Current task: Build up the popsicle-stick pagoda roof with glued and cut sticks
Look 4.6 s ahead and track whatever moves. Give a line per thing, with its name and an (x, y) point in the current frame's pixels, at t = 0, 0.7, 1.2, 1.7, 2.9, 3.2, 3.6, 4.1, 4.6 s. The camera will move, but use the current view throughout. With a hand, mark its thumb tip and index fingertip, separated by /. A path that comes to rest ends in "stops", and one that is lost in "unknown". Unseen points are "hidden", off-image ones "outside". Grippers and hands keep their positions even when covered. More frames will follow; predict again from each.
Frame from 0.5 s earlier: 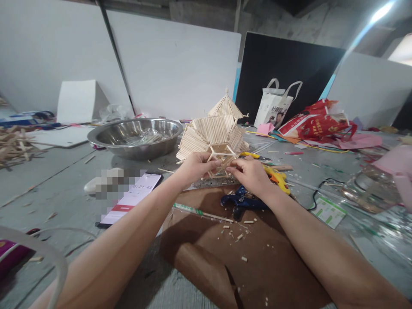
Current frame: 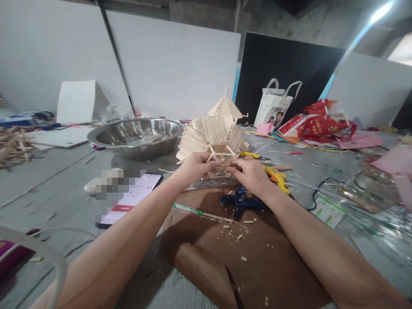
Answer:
left hand: (222, 163)/(218, 170) (221, 163)/(218, 169) (222, 163)/(218, 170) (221, 163)/(218, 170) (221, 162)/(218, 169) (220, 162)/(218, 168) (219, 160)/(217, 166) (201, 142)/(208, 156) (181, 146)/(179, 141)
right hand: (227, 168)/(228, 169) (227, 169)/(228, 169) (228, 168)/(228, 169) (227, 168)/(228, 169) (228, 169)/(227, 167) (229, 169)/(227, 165) (235, 164)/(231, 164) (238, 167)/(234, 169) (232, 178)/(235, 178)

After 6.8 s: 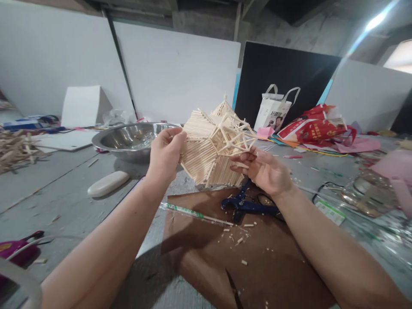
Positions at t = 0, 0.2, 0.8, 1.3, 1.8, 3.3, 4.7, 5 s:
wooden stick pagoda with open roof frame: (214, 149) (212, 149) (211, 169) (202, 173) (199, 173) (201, 175) stops
left hand: (185, 135)/(185, 132) (182, 132)/(183, 130) (184, 142)/(182, 153) (173, 158)/(175, 166) (169, 140)/(177, 135) (195, 145)/(203, 143) stops
right hand: (256, 152)/(245, 155) (258, 151)/(243, 154) (257, 150)/(241, 153) (224, 158)/(217, 155) (225, 138)/(219, 138) (209, 146)/(204, 144) (211, 148)/(205, 146) (211, 148)/(207, 147)

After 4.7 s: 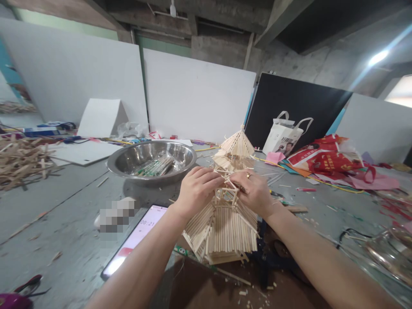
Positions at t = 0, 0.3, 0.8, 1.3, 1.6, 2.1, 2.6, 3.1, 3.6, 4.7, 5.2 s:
left hand: (217, 184)/(226, 182) (218, 184)/(225, 182) (218, 183)/(226, 180) (223, 182)/(228, 178) (224, 181)/(229, 177) (223, 181)/(228, 178) (223, 180)/(230, 178) (215, 180)/(229, 179) (208, 182)/(229, 179) (214, 181)/(229, 178) (224, 185)/(228, 179)
right hand: (233, 186)/(228, 184) (233, 186)/(229, 185) (234, 185)/(228, 182) (235, 183)/(230, 176) (236, 181)/(230, 178) (235, 182)/(230, 180) (236, 181)/(230, 179) (256, 195)/(243, 180) (277, 198)/(264, 192) (267, 202)/(251, 197) (264, 203)/(249, 198)

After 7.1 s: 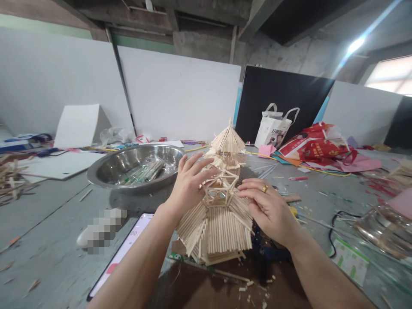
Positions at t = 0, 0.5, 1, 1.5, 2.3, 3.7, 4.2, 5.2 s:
left hand: (211, 180)/(219, 173) (216, 180)/(220, 178) (216, 180)/(220, 179) (218, 181)/(221, 180) (213, 178)/(218, 177) (196, 180)/(200, 167) (218, 199)/(217, 211) (248, 300)/(251, 279)
right hand: (252, 202)/(238, 199) (249, 201)/(236, 199) (247, 202)/(236, 199) (247, 202)/(236, 199) (248, 202)/(236, 200) (248, 202)/(238, 199) (251, 211)/(242, 208) (243, 278)/(242, 278)

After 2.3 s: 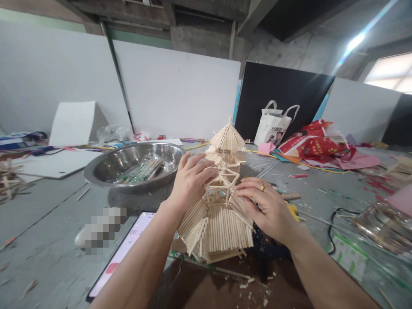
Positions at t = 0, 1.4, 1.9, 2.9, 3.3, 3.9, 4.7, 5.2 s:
long wooden chopstick: (212, 268) (212, 268) (212, 268) (212, 268) (212, 268) (212, 268) (212, 268) (233, 276)
clear and green chopstick wrapper: (196, 262) (196, 262) (196, 262) (196, 262) (196, 262) (196, 262) (196, 262) (187, 266)
left hand: (213, 176)/(218, 175) (195, 179)/(200, 165) (219, 197)/(218, 210) (249, 298)/(251, 276) (249, 289)/(241, 253) (241, 279)/(244, 258) (238, 268)/(238, 273) (232, 262)/(233, 252)
right hand: (248, 200)/(236, 198) (249, 200)/(238, 197) (252, 209)/(243, 206) (244, 275)/(243, 275) (252, 268)/(249, 277) (255, 262)/(250, 273) (247, 273)/(264, 292) (243, 267)/(234, 254)

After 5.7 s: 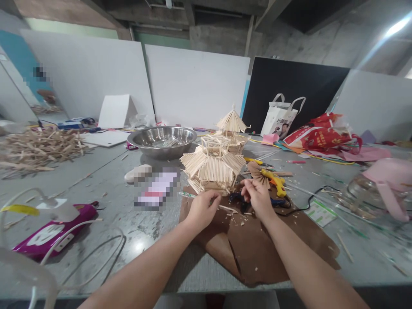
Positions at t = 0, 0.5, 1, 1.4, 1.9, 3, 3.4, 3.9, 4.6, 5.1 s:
long wooden chopstick: (222, 207) (224, 206) (223, 203) (244, 187) (251, 182) (239, 164) (185, 164) (181, 159) (182, 161) (186, 164)
clear and green chopstick wrapper: (189, 196) (193, 197) (186, 204) (182, 213) (185, 210) (206, 197) stops
left hand: (220, 198)/(223, 202) (219, 209)/(220, 212) (219, 207)/(221, 205) (219, 197)/(216, 204) (216, 207)/(222, 205) (220, 188)/(231, 171) (209, 149)/(217, 141) (203, 142)/(207, 141) (203, 144)/(206, 143) (205, 146)/(209, 142)
right hand: (246, 181)/(242, 184) (234, 201)/(231, 201) (234, 201)/(233, 204) (267, 171)/(265, 173) (280, 168)/(280, 169) (257, 151)/(256, 153) (225, 130)/(223, 136) (228, 138)/(225, 138) (223, 141)/(215, 136) (218, 146)/(212, 138)

